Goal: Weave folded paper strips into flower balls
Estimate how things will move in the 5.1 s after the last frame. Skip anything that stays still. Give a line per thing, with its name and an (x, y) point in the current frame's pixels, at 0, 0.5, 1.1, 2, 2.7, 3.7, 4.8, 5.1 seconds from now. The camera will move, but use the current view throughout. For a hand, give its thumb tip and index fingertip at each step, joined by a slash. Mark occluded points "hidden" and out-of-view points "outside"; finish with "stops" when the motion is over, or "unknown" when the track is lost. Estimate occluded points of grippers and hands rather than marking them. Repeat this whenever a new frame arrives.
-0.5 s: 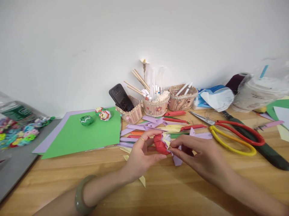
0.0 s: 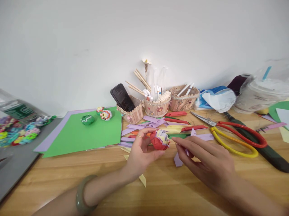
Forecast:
red, yellow and purple woven paper flower ball: (160, 140) (160, 140) (162, 144) (165, 146) (164, 146) (165, 148) (168, 153) (165, 149)
left hand: (166, 153)/(155, 133) (166, 153)/(154, 132) (165, 156)/(160, 137) (168, 160)/(165, 135) (168, 159)/(164, 135) (169, 164)/(165, 136) (171, 171)/(169, 141) (170, 167)/(166, 137)
right hand: (179, 145)/(172, 140) (180, 147)/(168, 143) (177, 148)/(169, 148) (175, 149)/(173, 156) (177, 149)/(172, 153) (169, 155)/(174, 162) (170, 157)/(175, 165) (172, 152)/(176, 166)

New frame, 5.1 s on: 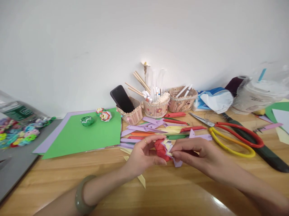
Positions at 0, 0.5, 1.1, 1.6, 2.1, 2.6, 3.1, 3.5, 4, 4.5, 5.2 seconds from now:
red, yellow and purple woven paper flower ball: (164, 150) (165, 150) (164, 150) (162, 148) (164, 149) (166, 152) (166, 151) (165, 150) (161, 145) (159, 141) (161, 145)
left hand: (168, 167)/(165, 138) (169, 166)/(166, 138) (169, 164)/(165, 137) (168, 162)/(162, 137) (168, 167)/(165, 137) (170, 169)/(166, 139) (170, 168)/(166, 138) (170, 166)/(166, 137) (168, 159)/(160, 134) (166, 155)/(156, 133) (165, 157)/(162, 134)
right hand: (171, 152)/(174, 166) (172, 153)/(172, 163) (177, 152)/(172, 157) (168, 151)/(169, 158) (169, 151)/(171, 160) (169, 158)/(174, 162) (169, 155)/(174, 161) (171, 153)/(173, 162) (174, 149)/(169, 150) (177, 151)/(168, 149) (176, 147)/(169, 148)

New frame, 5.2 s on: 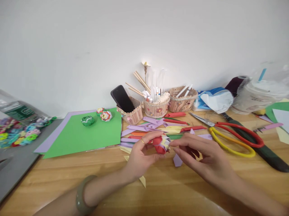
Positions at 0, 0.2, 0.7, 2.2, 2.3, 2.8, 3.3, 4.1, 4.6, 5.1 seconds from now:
red, yellow and purple woven paper flower ball: (161, 145) (161, 145) (163, 145) (162, 144) (162, 144) (163, 146) (164, 148) (165, 150) (164, 148) (163, 145)
left hand: (165, 157)/(162, 134) (163, 155)/(162, 135) (167, 156)/(163, 131) (166, 156)/(161, 134) (166, 156)/(161, 134) (165, 158)/(161, 135) (166, 160)/(163, 136) (167, 163)/(164, 139) (168, 161)/(163, 137) (167, 158)/(162, 135)
right hand: (176, 146)/(169, 148) (174, 146)/(167, 148) (172, 147)/(171, 153) (174, 147)/(169, 151) (175, 147)/(170, 149) (172, 148)/(168, 156) (173, 150)/(173, 161) (172, 154)/(173, 162) (173, 151)/(172, 158) (171, 149)/(172, 155)

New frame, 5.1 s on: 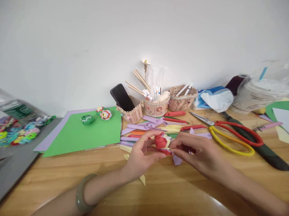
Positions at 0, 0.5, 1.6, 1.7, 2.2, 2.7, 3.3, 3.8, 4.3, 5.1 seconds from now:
right hand: (171, 148)/(172, 154) (171, 149)/(172, 151) (177, 144)/(170, 149) (175, 144)/(169, 150) (173, 145)/(171, 151) (175, 153)/(172, 153) (173, 149)/(170, 154) (176, 149)/(169, 154) (174, 150)/(169, 157) (175, 148)/(169, 151)

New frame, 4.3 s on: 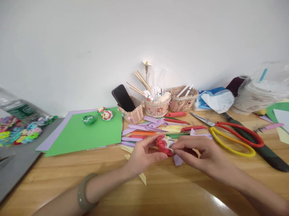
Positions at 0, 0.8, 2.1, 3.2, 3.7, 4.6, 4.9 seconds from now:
left hand: (168, 157)/(165, 135) (167, 155)/(163, 133) (170, 162)/(163, 136) (171, 163)/(163, 138) (168, 157)/(160, 134) (168, 160)/(163, 129) (166, 153)/(164, 132)
right hand: (175, 150)/(170, 157) (176, 148)/(170, 151) (174, 151)/(172, 158) (170, 152)/(176, 157) (179, 148)/(174, 151) stops

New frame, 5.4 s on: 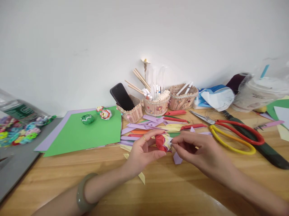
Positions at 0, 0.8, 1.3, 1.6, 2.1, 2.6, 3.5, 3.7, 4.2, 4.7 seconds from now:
left hand: (166, 155)/(163, 132) (166, 154)/(161, 131) (167, 157)/(162, 133) (166, 155)/(161, 132) (166, 155)/(161, 133) (168, 157)/(162, 134) (162, 148)/(162, 133) (164, 152)/(161, 132) (163, 154)/(157, 128) (164, 150)/(161, 129)
right hand: (175, 144)/(173, 152) (173, 143)/(167, 146) (175, 143)/(172, 148) (175, 144)/(170, 147) (170, 143)/(169, 151) (168, 143)/(173, 154) (174, 143)/(173, 148) (174, 140)/(174, 150) (173, 143)/(171, 150) (175, 145)/(171, 148)

